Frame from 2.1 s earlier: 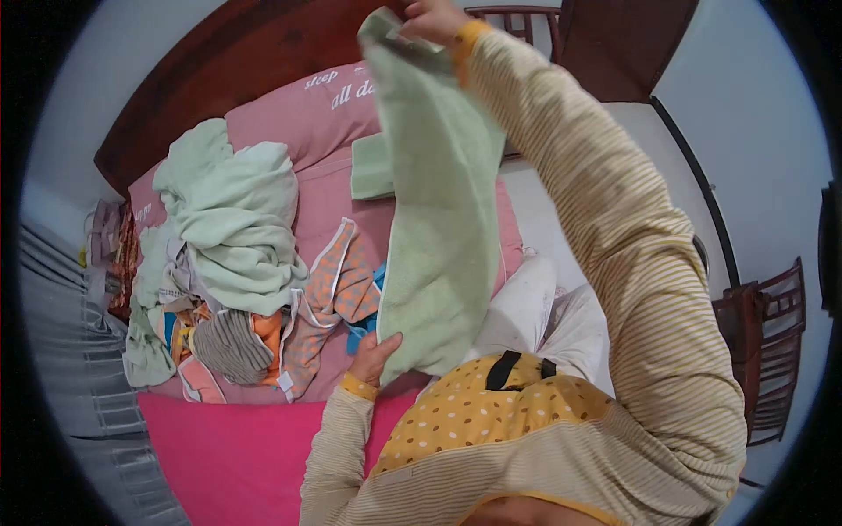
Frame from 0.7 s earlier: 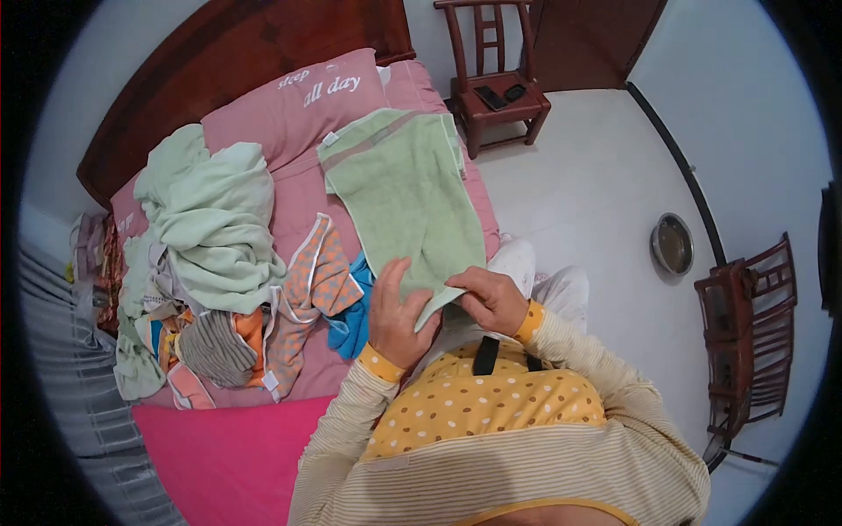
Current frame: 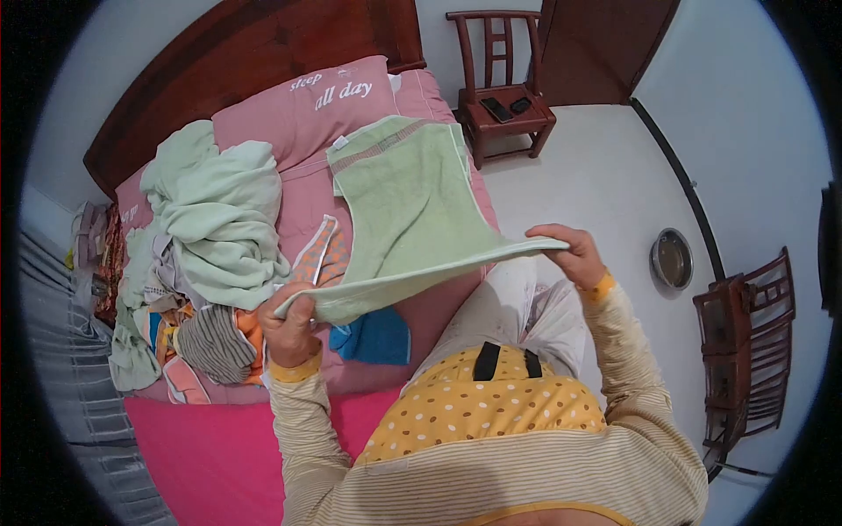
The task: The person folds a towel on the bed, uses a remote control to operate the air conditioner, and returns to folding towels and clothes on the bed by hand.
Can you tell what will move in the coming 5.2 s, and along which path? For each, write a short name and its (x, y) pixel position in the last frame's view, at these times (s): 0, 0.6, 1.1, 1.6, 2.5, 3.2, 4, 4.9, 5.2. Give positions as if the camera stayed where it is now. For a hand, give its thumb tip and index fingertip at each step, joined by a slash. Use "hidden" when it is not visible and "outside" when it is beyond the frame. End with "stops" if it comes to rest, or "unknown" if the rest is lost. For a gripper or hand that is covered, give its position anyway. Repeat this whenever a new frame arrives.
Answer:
light green towel: (414, 224) (436, 324) (431, 277) (431, 262) (423, 259) (423, 245) (425, 204) (494, 234) (521, 268)
left hand: (305, 300)/(314, 295) (347, 414)/(361, 402) (370, 241)/(364, 238) (374, 218)/(368, 212) (355, 217)/(352, 218) (346, 211)/(345, 215) (288, 209)/(291, 201) (245, 186)/(248, 154) (204, 207)/(200, 169)
right hand: (544, 254)/(532, 236) (583, 347)/(565, 344) (500, 255)/(495, 252) (492, 227)/(487, 224) (465, 186)/(464, 184) (481, 179)/(476, 178) (577, 153)/(577, 140) (677, 164)/(675, 147) (732, 223)/(731, 195)

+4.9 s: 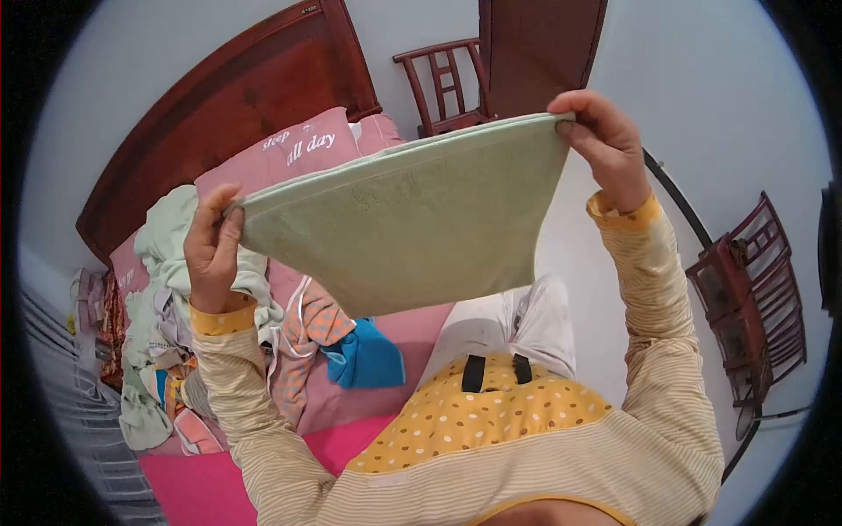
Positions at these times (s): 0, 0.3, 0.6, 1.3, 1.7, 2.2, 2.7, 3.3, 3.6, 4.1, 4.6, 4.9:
light green towel: (414, 217) (419, 223) (445, 247) (450, 290) (454, 298) (451, 299) (453, 300) (453, 298) (450, 295) (358, 162) (360, 186) (363, 190)
left hand: (235, 216)/(235, 191) (206, 228)/(202, 200) (265, 188)/(270, 165) (378, 308)/(383, 302) (388, 334)/(392, 329) (383, 341)/(388, 337) (399, 320)/(396, 330) (389, 323)/(401, 323) (389, 318)/(397, 316) (294, 198)/(300, 190) (315, 220)/(317, 218) (318, 222)/(314, 217)
right hand: (568, 126)/(558, 112) (619, 149)/(609, 126) (586, 138)/(571, 127) (537, 273)/(530, 266) (535, 309)/(529, 303) (531, 326)/(525, 319) (517, 303)/(508, 309) (521, 305)/(513, 309) (528, 292)/(518, 291) (435, 141)/(425, 137) (417, 178)/(414, 175) (422, 185)/(418, 181)

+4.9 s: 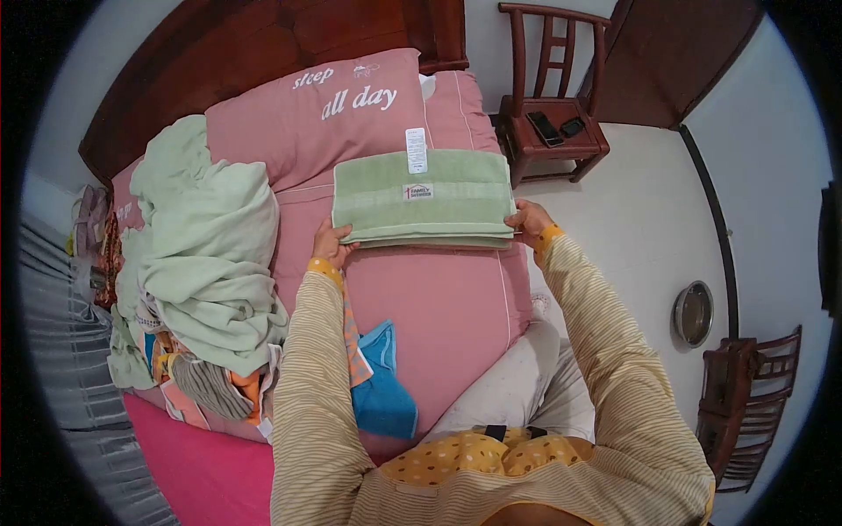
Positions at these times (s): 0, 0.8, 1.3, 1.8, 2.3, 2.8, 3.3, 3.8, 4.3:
pale green blanket: (204, 250) (204, 250) (204, 250) (204, 250) (204, 250) (217, 240) (203, 236) (195, 284) (234, 325)
orange and grey checked towel: (357, 352) (357, 352) (357, 352) (357, 352) (357, 352) (357, 352) (357, 352) (357, 352) (320, 382)
left hand: (348, 224)/(345, 211) (412, 193)/(393, 166) (396, 183)/(377, 163) (336, 267)/(313, 259) (250, 340)/(216, 337) (324, 288)/(317, 267) (286, 261)/(282, 245) (270, 306)/(246, 285) (307, 397)/(297, 390)
right hand: (507, 218)/(500, 205) (453, 201)/(456, 166) (452, 186)/(468, 162) (537, 212)/(544, 196) (509, 364)/(503, 353) stops

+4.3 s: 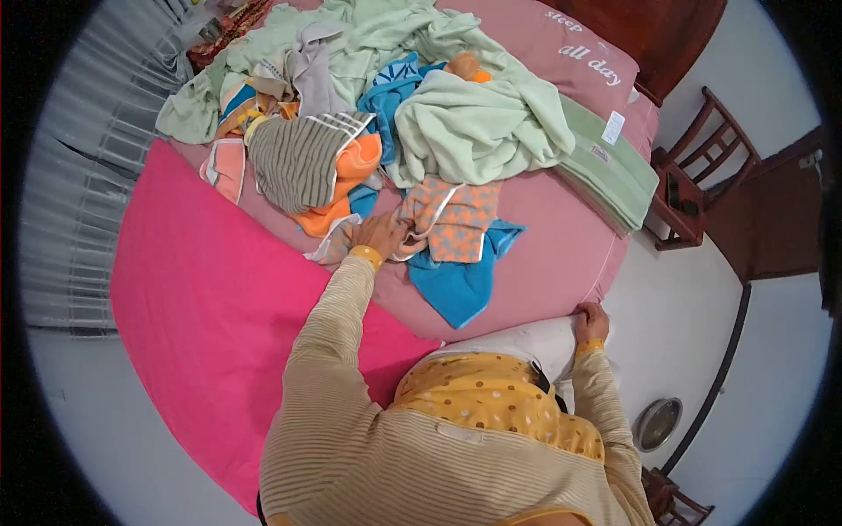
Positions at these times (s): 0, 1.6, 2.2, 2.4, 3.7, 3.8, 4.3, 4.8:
pale green blanket: (454, 105) (454, 105) (454, 105) (454, 105) (484, 71) (416, 37) stops
orange and grey checked towel: (434, 221) (402, 265) (403, 232) (416, 265) stops
grey striped towel: (300, 160) (300, 160) (300, 160) (300, 160) (300, 160) (300, 160) (237, 216) (236, 227)
left hand: (402, 227)/(390, 218) (365, 214)/(381, 199) (391, 231)/(409, 226) (444, 278)/(453, 268) (454, 144)/(460, 130) (390, 120)/(384, 97) (249, 242)/(239, 237) (211, 268)/(194, 269)

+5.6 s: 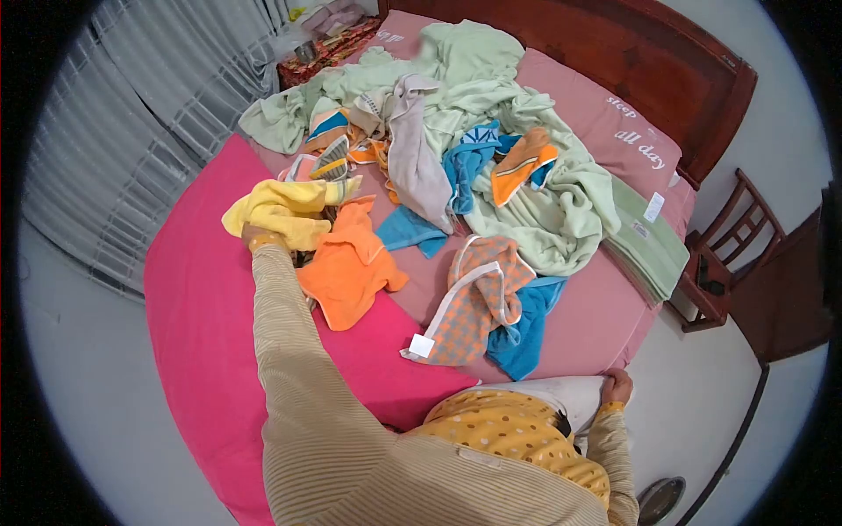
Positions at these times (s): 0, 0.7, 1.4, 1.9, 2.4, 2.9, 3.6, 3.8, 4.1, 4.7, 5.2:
yellow towel: (287, 210) (543, 299) (543, 299) (543, 299) (543, 299) (543, 299) (543, 299) (543, 299) (543, 299) (530, 272) (505, 280)
light grey towel: (417, 155) (416, 153) (595, 157) (359, 81) (342, 199) (466, 264) stops
orange, brown and blue towel: (370, 147) (370, 147) (574, 132) (400, 102) (295, 228) stops
left hand: (253, 202)/(256, 197) (432, 212)/(425, 212) (584, 171)/(579, 156) (309, 76)/(323, 67) (377, 255)/(372, 252) (411, 254)/(408, 245) (438, 255)/(426, 241) (450, 268)/(444, 255) (468, 269)/(467, 259) (467, 183)/(476, 179) (457, 237)/(469, 237)

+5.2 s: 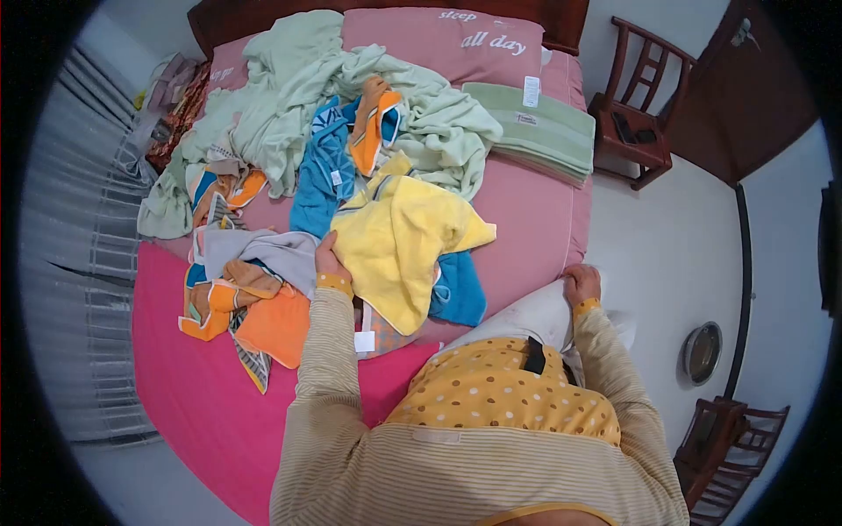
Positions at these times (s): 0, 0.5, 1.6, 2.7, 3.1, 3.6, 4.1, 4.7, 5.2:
yellow towel: (401, 243) (476, 280) (486, 290) (535, 297) (534, 293) (586, 288) (583, 266) (569, 285) (566, 282)
left hand: (336, 229)/(350, 222) (540, 349)/(550, 336) (545, 354)/(555, 339) (419, 275)/(421, 266) (412, 231)/(423, 221) (447, 191)/(453, 175) (570, 345)/(586, 327) (569, 328)/(569, 332) (572, 335)/(571, 334)
right hand: (571, 278)/(568, 274) (567, 299)/(566, 294) (626, 340)/(622, 327) (630, 367)/(626, 367) (639, 357)/(635, 354) (717, 323)/(716, 317) (607, 341)/(605, 330) (582, 366)/(598, 340) (589, 349)/(598, 332)

